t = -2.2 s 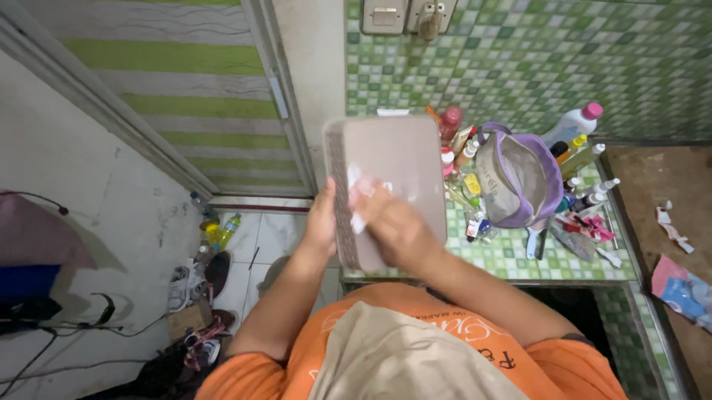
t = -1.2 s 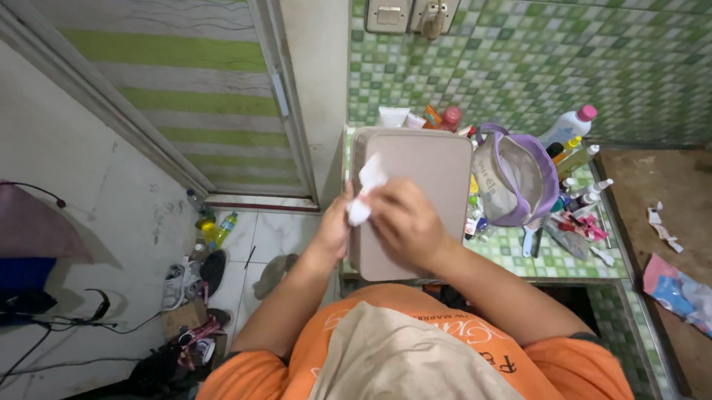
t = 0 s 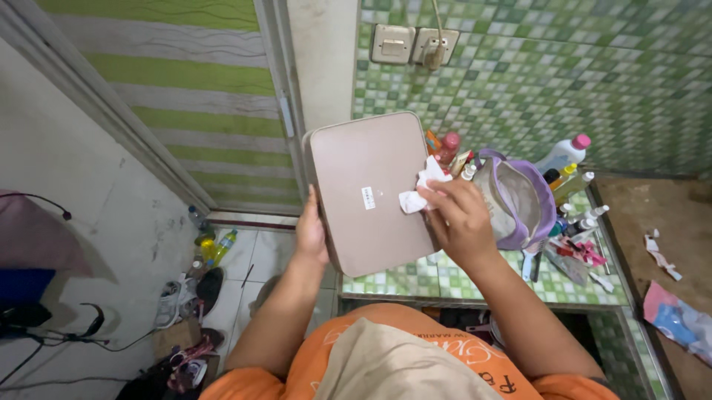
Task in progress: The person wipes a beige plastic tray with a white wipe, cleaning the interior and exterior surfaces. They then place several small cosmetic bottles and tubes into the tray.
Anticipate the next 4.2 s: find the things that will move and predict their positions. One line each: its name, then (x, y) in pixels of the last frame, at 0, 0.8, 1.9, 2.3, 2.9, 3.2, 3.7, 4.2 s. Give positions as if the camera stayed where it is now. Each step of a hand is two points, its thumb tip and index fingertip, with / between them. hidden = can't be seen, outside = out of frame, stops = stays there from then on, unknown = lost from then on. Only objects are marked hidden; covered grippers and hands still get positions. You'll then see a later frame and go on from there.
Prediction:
beige plastic tray: (373, 192) (366, 183) (391, 219) (402, 226) (382, 215) (358, 178) (374, 190) (367, 193)
white wipe: (423, 187) (420, 199) (419, 188) (434, 173) (465, 195) (452, 202) (453, 197) (408, 233)
left hand: (311, 188)/(341, 179) (313, 190)/(348, 178) (370, 221)/(378, 232) (385, 234)/(376, 242) (314, 200)/(338, 191) (322, 170)/(353, 162) (323, 203)/(347, 195) (317, 203)/(343, 192)
right hand: (429, 208)/(423, 190) (422, 218)/(416, 203) (426, 208)/(420, 192) (441, 198)/(431, 178) (463, 199)/(457, 186) (450, 206)/(447, 198) (456, 205)/(455, 191) (423, 234)/(420, 229)

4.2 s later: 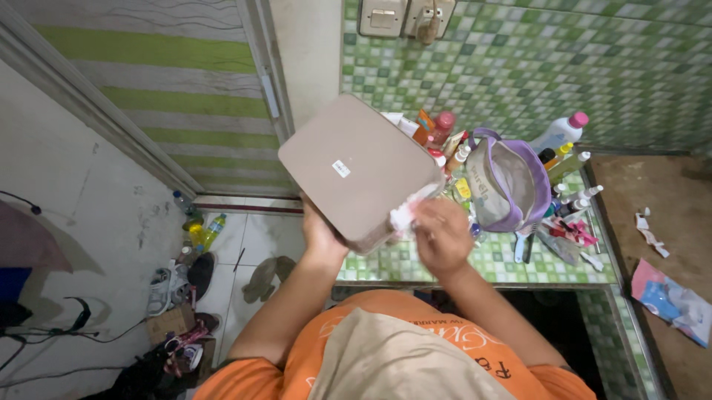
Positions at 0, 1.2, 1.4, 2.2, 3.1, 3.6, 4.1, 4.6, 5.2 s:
beige plastic tray: (359, 172) (393, 186) (390, 191) (396, 195) (408, 215) (402, 203) (389, 205) (360, 160) (362, 156)
white wipe: (403, 216) (375, 230) (431, 173) (366, 229) (446, 162) (488, 182) (474, 213) (461, 200) (432, 189)
left hand: (307, 184)/(335, 172) (327, 185)/(361, 182) (327, 182)/(361, 179) (337, 180)/(367, 191) (369, 214)/(365, 231) (320, 205)/(350, 201) (314, 193)/(344, 184) (308, 177)/(330, 164) (304, 182)/(329, 163)
right hand: (418, 216)/(416, 211) (391, 236)/(383, 224) (437, 185)/(434, 169) (381, 240)/(366, 225) (453, 163)/(446, 153) (479, 179)/(477, 169) (465, 217)/(462, 205) (469, 209)/(468, 182) (441, 199)/(442, 184)

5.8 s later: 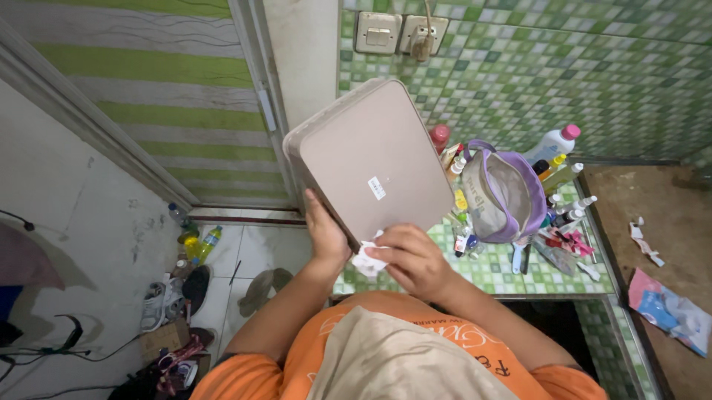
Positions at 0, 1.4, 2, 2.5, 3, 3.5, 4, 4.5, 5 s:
beige plastic tray: (369, 167) (394, 198) (402, 174) (382, 200) (377, 201) (334, 203) (355, 207) (372, 194) (375, 220)
white wipe: (368, 259) (474, 227) (414, 254) (425, 211) (353, 246) (449, 235) (461, 237) (531, 249) (562, 285)
pink wet wipes pack: (411, 244) (411, 244) (411, 244) (411, 244) (411, 244) (411, 244) (441, 230) (514, 213) (550, 245)
left hand: (307, 193)/(334, 181) (343, 199)/(361, 190) (387, 226)/(376, 187) (349, 236)/(352, 198) (345, 236)/(341, 204) (318, 238)/(309, 209) (338, 239)/(331, 214) (350, 225)/(349, 206) (342, 234)/(351, 226)
right hand: (388, 256)/(376, 245) (476, 218)/(451, 212) (403, 252)/(420, 257) (437, 213)/(432, 201) (362, 253)/(350, 239) (431, 250)/(445, 223) (434, 253)/(450, 239) (508, 254)/(518, 259) (550, 292)/(554, 286)

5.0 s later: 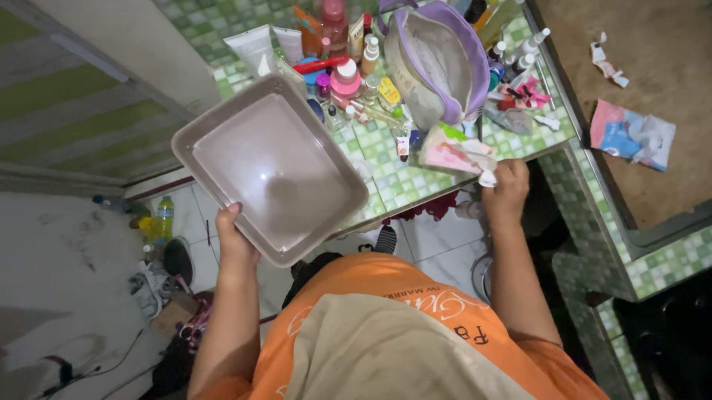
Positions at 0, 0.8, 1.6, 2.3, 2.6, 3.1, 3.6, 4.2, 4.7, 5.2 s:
beige plastic tray: (270, 170) (301, 169) (316, 173) (340, 159) (352, 155) (325, 147) (306, 156) (315, 165) (319, 171) (319, 172)
white wipe: (487, 178) (439, 181) (396, 194) stops
pink wet wipes pack: (454, 151) (465, 168) stops
small bottle with white and red label: (402, 146) (402, 146) (391, 146) (326, 197) (300, 248) stops
left hand: (233, 207)/(248, 186) (259, 197)/(279, 183) (275, 199)/(288, 184) (302, 187)/(303, 163) (314, 182)/(315, 154) (287, 177)/(292, 167) (270, 190)/(268, 162) (279, 198)/(281, 174) stops
right hand: (487, 173)/(490, 166) (446, 185)/(448, 168) (397, 154)/(404, 136) (351, 195)/(346, 181) (363, 182)/(358, 153) (425, 140)/(424, 139) (405, 155)/(417, 125) (405, 147)/(409, 119) (401, 139)/(404, 129) (410, 131)/(410, 121)

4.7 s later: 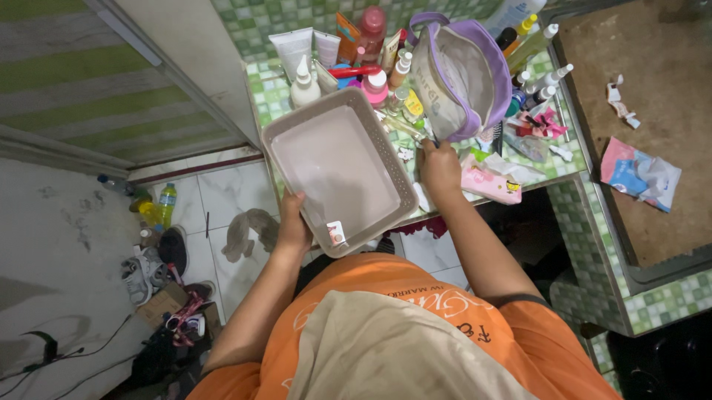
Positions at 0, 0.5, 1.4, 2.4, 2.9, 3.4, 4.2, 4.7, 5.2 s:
beige plastic tray: (339, 171) (339, 172) (361, 162) (366, 158) (364, 158) (367, 158) (313, 162) (310, 168) (314, 170)
small blue-capped bottle: hidden hidden (335, 235) (315, 252) (295, 252) stops
small black-capped bottle: hidden hidden hidden hidden (357, 234) (355, 239) (323, 239) stops
left hand: (300, 195)/(308, 174) (300, 196)/(305, 173) (316, 184)/(322, 160) (322, 182)/(330, 156) (322, 183)/(332, 155) (322, 182)/(330, 157) (269, 191)/(289, 176) (265, 198)/(282, 183) (268, 198)/(287, 185)
right hand: (421, 151)/(425, 142) (430, 144)/(432, 135) (368, 240)/(343, 219) (359, 233)/(344, 220) (391, 218)/(380, 198) (389, 229)/(384, 215) (431, 157)/(431, 147) (403, 158)/(401, 145) (407, 159)/(407, 153)

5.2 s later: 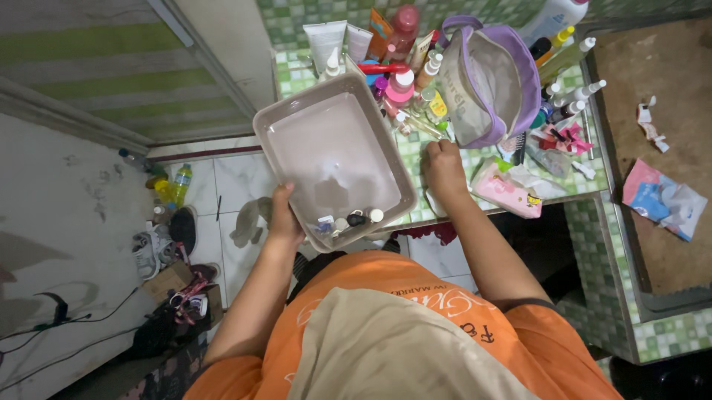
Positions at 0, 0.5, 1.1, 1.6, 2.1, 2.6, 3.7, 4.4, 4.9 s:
beige plastic tray: (335, 161) (337, 160) (343, 163) (320, 171) (327, 176) (345, 171) (355, 168) (362, 159) (389, 150)
small green and white tube: hidden (457, 156) (374, 203) (369, 205) (369, 205) (369, 205) (369, 205) (369, 205) hidden
tiny white tube: hidden (451, 131) (451, 131) (451, 131) (451, 131) (451, 131) (449, 125) (441, 161) (374, 223)
left hand: (287, 184)/(306, 173) (292, 183)/(313, 172) (300, 184)/(318, 173) (278, 196)/(294, 184) (284, 200)/(300, 189) (301, 192)/(313, 179) (311, 187)/(326, 173) (318, 177)/(333, 169) (343, 172)/(351, 144)
right hand: (428, 160)/(429, 153) (453, 152)/(450, 146) (393, 212)/(377, 201) (427, 160)/(425, 137) (422, 152)/(423, 149) (429, 150)/(433, 148) (442, 146)/(449, 140) (451, 167)/(454, 162) (396, 228)/(385, 223)

